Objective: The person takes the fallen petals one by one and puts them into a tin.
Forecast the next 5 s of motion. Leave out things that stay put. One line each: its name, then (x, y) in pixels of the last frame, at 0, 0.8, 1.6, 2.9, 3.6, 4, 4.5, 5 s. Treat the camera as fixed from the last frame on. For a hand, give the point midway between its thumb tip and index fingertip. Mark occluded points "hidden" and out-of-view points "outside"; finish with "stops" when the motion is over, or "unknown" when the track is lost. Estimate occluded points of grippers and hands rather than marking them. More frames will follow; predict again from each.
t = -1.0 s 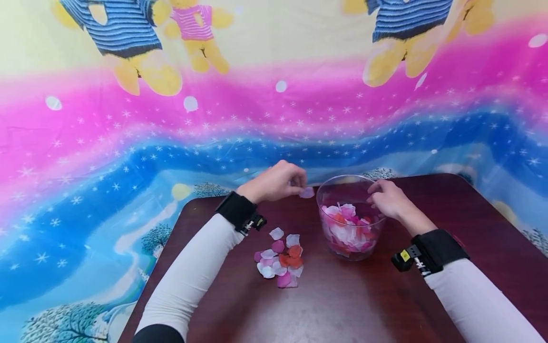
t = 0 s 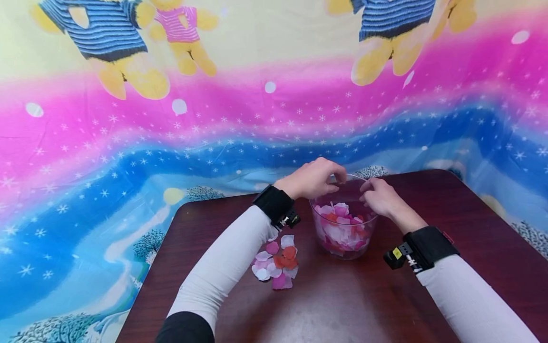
pale lilac petal: (273, 236) (273, 236) (267, 239) (324, 190) (339, 204) hidden hidden hidden
left hand: (342, 187) (267, 221) (268, 237) (325, 188) (347, 198) (316, 182) (281, 206) (288, 236)

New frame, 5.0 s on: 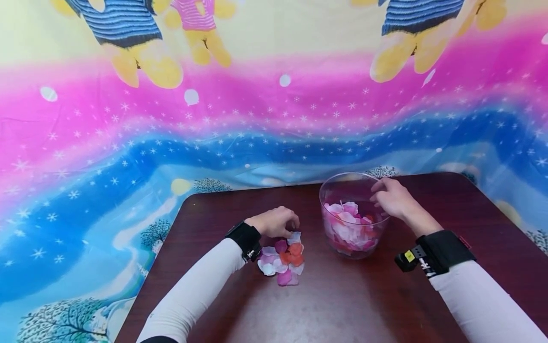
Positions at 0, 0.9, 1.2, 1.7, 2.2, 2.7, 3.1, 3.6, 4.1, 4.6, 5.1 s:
pinkish white petal: (295, 237) (288, 231) (286, 228) (294, 204) (349, 195) (362, 198) hidden hidden hidden hidden hidden
left hand: (296, 234) (290, 231) (287, 226) (296, 203) (349, 192) (362, 195) (353, 182) (294, 195) (276, 228) (270, 254) (270, 245)

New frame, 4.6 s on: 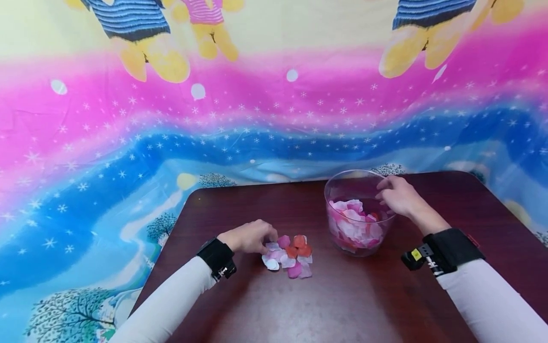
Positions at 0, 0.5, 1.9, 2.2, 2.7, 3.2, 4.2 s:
light pink petal: (272, 246) (273, 239) (373, 196) hidden hidden hidden hidden
left hand: (274, 249) (275, 241) (365, 196) (353, 187) (291, 199) (284, 231) (283, 237)

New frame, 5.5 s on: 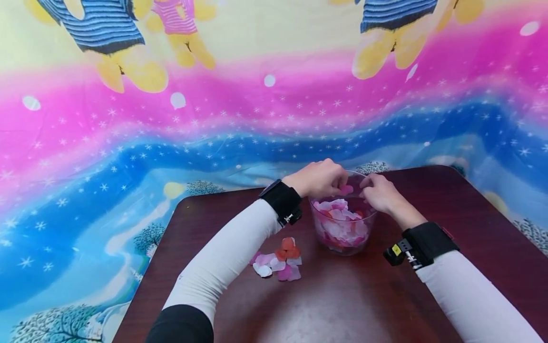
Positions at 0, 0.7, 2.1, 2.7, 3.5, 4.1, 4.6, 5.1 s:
dark magenta petal: (253, 258) (253, 258) (252, 251) (274, 204) (345, 194) hidden hidden hidden
left hand: (344, 193) (286, 197) (253, 249) (276, 204) (345, 193) (329, 184) (274, 222) (262, 257)

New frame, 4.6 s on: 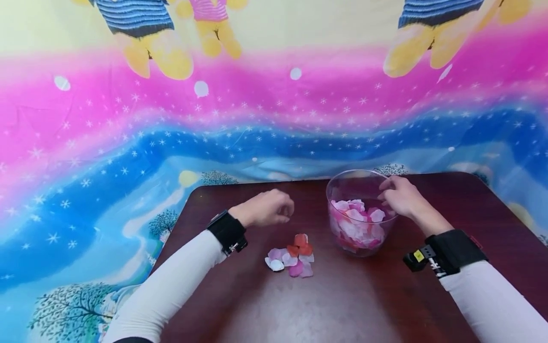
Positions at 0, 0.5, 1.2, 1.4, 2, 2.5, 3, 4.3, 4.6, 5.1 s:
lilac pink petal: (275, 253) (276, 253) (276, 244) (277, 234) (341, 194) (367, 193) hidden hidden hidden hidden
white petals: (275, 264) (275, 264) (275, 264) (275, 264) (275, 264) (275, 264) (275, 264) (275, 262) (274, 263) (287, 224)
left hand: (291, 219) (276, 253) (275, 243) (276, 233) (336, 193) (364, 190) (366, 187) (274, 254) (275, 253) (288, 214)

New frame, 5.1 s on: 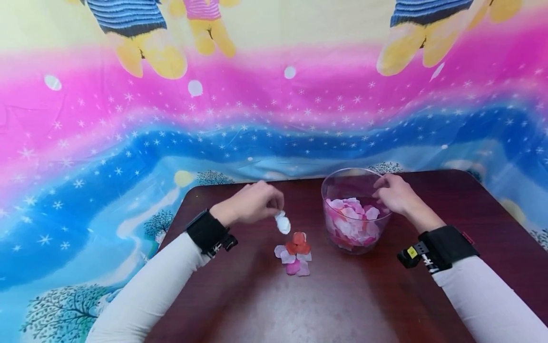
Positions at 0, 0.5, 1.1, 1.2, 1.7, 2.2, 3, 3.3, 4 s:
white petals: (283, 223) (350, 190) hidden hidden hidden hidden hidden hidden hidden
red-orange petals: (301, 242) (301, 242) (301, 242) (301, 242) (301, 242) (301, 242) (300, 245) (301, 242) (302, 213)
left hand: (283, 213) (348, 179) (360, 182) (356, 181) (305, 182) (288, 217) (296, 241) (295, 238) (298, 211)

